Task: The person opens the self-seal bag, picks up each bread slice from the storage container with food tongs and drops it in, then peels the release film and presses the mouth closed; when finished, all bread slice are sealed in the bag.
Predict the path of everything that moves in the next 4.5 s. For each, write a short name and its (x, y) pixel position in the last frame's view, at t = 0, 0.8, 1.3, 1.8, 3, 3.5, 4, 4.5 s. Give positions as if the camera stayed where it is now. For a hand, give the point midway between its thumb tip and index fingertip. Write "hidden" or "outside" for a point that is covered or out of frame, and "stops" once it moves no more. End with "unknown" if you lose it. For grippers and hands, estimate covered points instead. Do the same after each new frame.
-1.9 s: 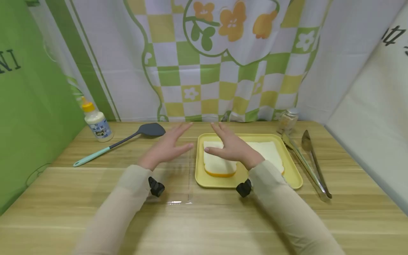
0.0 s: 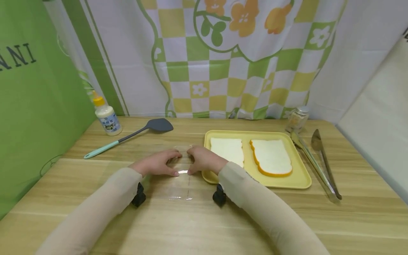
clear plastic self-seal bag: (159, 174) (154, 170) (155, 170) (153, 170) (150, 169) (149, 165) (149, 168) (155, 168)
right hand: (191, 164) (190, 163) (191, 164) (191, 163) (190, 162) (189, 166) (189, 165) (201, 151)

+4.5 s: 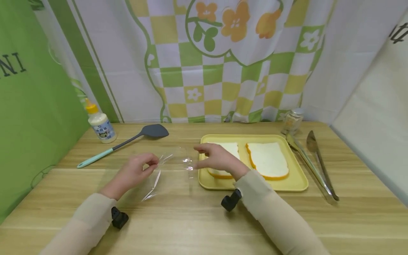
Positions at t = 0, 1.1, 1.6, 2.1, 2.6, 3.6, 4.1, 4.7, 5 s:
metal food tongs: (315, 166) (315, 166) (314, 167) (315, 166) (313, 154) (259, 160) (257, 159) (233, 159) (221, 172)
white bread slice with orange crust: (223, 160) (223, 160) (223, 160) (223, 160) (223, 160) (223, 160) (223, 160) (215, 153) (210, 152)

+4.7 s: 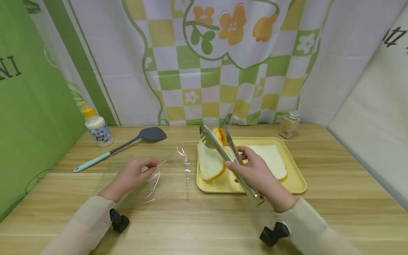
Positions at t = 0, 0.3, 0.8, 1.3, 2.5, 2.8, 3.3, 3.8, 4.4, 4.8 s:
clear plastic self-seal bag: (147, 177) (147, 177) (148, 177) (147, 177) (151, 173) (152, 172) (152, 173) (152, 172) (152, 167) (152, 165)
metal food tongs: (231, 161) (219, 174) (216, 182) (232, 171) (246, 168) (248, 162) (243, 178) (230, 183) (221, 184) (215, 178)
white bread slice with orange crust: (214, 156) (208, 154) (208, 154) (213, 152) (223, 157) (225, 154) (210, 168) (197, 177) (188, 178) (183, 171)
left hand: (161, 167) (162, 167) (161, 167) (161, 166) (165, 161) (167, 161) (169, 164) (170, 165) (173, 163) (172, 160)
right hand: (231, 155) (220, 168) (215, 173) (231, 168) (254, 168) (255, 164) (244, 175) (231, 183) (224, 185) (219, 181)

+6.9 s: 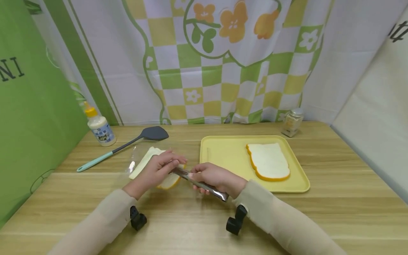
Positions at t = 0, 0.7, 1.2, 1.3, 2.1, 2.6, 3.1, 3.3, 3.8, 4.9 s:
clear plastic self-seal bag: (163, 170) (159, 170) (170, 176) (171, 177) (176, 176) (174, 176) (179, 175) (178, 173) (173, 166) (169, 169)
metal food tongs: (190, 178) (188, 179) (186, 178) (185, 178) (187, 180) (189, 179) (190, 178) (189, 179) (187, 168) (202, 166)
left hand: (185, 163) (174, 155) (183, 158) (187, 160) (186, 157) (175, 162) (179, 161) (178, 162) (169, 153) (178, 157)
right hand: (192, 178) (191, 178) (188, 178) (187, 178) (188, 179) (190, 179) (191, 178) (190, 179) (189, 170) (206, 166)

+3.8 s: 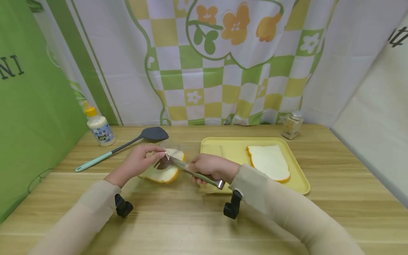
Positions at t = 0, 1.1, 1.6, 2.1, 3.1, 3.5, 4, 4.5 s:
clear plastic self-seal bag: (173, 167) (169, 170) (166, 169) stops
metal food tongs: (187, 169) (202, 167) (232, 168) (281, 163) (309, 158) (305, 159) (301, 149) (281, 153)
white bread slice with orange crust: (162, 165) (158, 169) (154, 172) stops
white bread slice with orange crust: (268, 164) (268, 164) (268, 164) (268, 164) (268, 164) (268, 164) (264, 161) (255, 158)
left hand: (170, 153) (179, 158) (170, 152) (169, 151) (166, 155) stops
right hand: (190, 171) (206, 167) (236, 169) (282, 165) (309, 159) (307, 160) (302, 149) (282, 152)

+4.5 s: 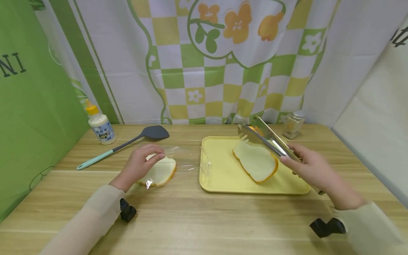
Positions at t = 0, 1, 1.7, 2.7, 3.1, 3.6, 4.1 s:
clear plastic self-seal bag: (167, 167) (167, 166) (167, 167) (167, 168) (169, 168) (173, 172) (176, 173)
metal food tongs: (282, 152) (268, 176) (272, 168) (245, 190) (236, 191) (222, 184) (207, 179)
white bread slice with orange crust: (256, 157) (246, 157) (247, 148) (213, 177) (203, 182) (191, 178) (177, 174)
left hand: (168, 155) (168, 151) (171, 153) (180, 160) (183, 162) (188, 164) (191, 163)
right hand: (283, 151) (270, 178) (275, 170) (249, 192) (239, 193) (226, 186) (209, 179)

